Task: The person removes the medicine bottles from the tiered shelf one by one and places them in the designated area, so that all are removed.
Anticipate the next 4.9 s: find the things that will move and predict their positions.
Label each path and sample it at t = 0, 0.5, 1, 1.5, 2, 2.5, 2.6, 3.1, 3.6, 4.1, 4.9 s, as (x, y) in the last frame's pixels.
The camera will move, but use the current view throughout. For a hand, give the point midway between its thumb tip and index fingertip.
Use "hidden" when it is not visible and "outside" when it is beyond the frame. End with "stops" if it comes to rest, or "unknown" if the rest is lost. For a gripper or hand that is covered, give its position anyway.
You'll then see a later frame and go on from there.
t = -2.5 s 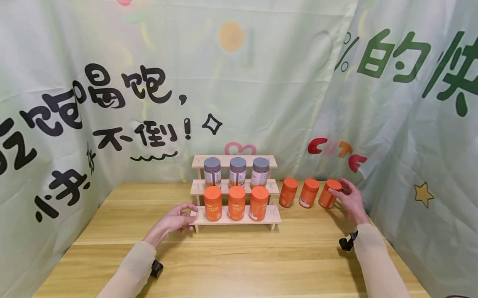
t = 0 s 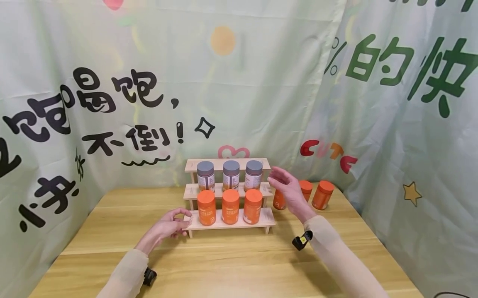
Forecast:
gray-lidded medicine bottle: (253, 175) (253, 175) (253, 175) (254, 175) (253, 175) (257, 174) (260, 174) (272, 176) (280, 184) (286, 191) (291, 205)
right hand: (274, 173) (268, 170) (264, 171) (261, 171) (255, 170) (262, 167) (265, 167) (277, 168) (286, 175) (293, 182) (297, 199)

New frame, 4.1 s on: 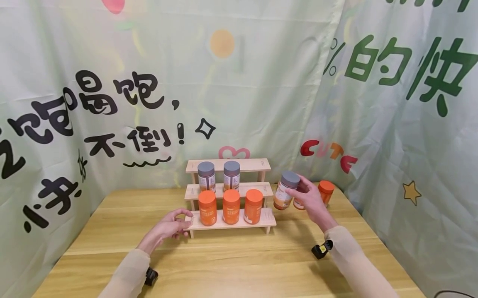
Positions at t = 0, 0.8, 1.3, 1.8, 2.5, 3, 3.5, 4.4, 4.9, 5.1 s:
gray-lidded medicine bottle: (286, 190) (291, 204) (289, 209) stops
right hand: (293, 182) (297, 198) (295, 202) (293, 204) (294, 202) (294, 202) (296, 198) (286, 182) (268, 178) (261, 177)

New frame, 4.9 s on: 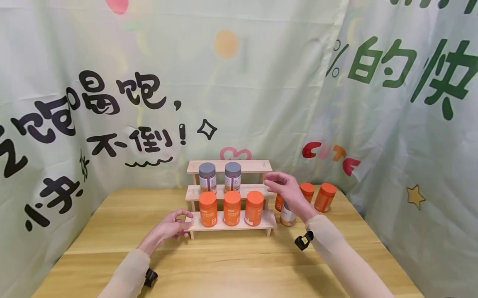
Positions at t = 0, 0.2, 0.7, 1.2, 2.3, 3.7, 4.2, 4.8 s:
gray-lidded medicine bottle: (232, 176) (232, 176) (232, 176) (232, 177) (236, 175) (276, 166) (284, 171) (306, 177)
right hand: (269, 179) (263, 178) (248, 175) (239, 170) (238, 167) (281, 156) (291, 162) (313, 168)

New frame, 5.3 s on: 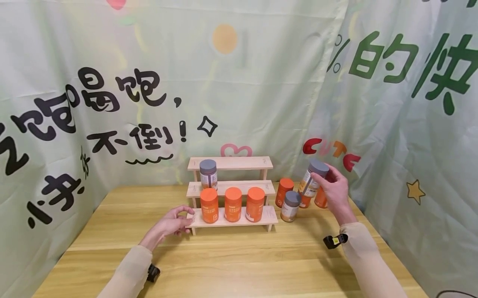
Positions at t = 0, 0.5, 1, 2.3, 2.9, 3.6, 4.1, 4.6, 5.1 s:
gray-lidded medicine bottle: (314, 179) (321, 188) (318, 199) (313, 208) stops
right hand: (320, 170) (326, 178) (325, 188) (320, 199) (320, 198) (320, 198) (325, 192) (321, 185) (307, 186)

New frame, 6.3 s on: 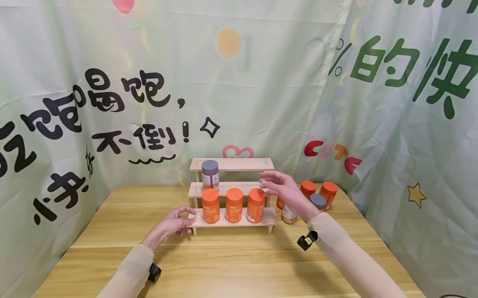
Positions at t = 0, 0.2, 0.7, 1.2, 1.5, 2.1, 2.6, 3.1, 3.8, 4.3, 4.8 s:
gray-lidded medicine bottle: (211, 175) (211, 175) (211, 175) (211, 175) (211, 175) (211, 175) (210, 175) (211, 175) (218, 165) (237, 158) (252, 160)
right hand: (265, 179) (258, 178) (245, 175) (232, 174) (228, 173) (218, 168) (211, 170) (211, 173) (220, 157) (239, 149) (256, 151)

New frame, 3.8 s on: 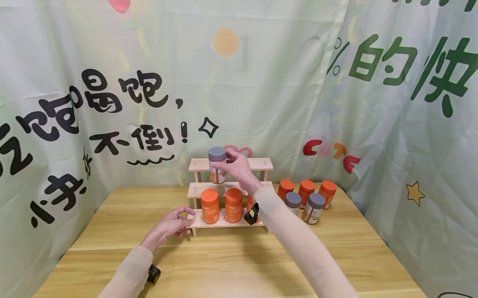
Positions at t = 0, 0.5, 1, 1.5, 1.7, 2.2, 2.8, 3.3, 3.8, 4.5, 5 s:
gray-lidded medicine bottle: (217, 166) (236, 158) (251, 160) (278, 164) (284, 167) (290, 174) (304, 182) (318, 187) (333, 185) (342, 194) (337, 205)
right hand: (219, 158) (238, 149) (255, 151) (282, 155) (289, 158) (294, 166) (309, 174) (324, 177) (339, 176) (350, 186) (345, 197)

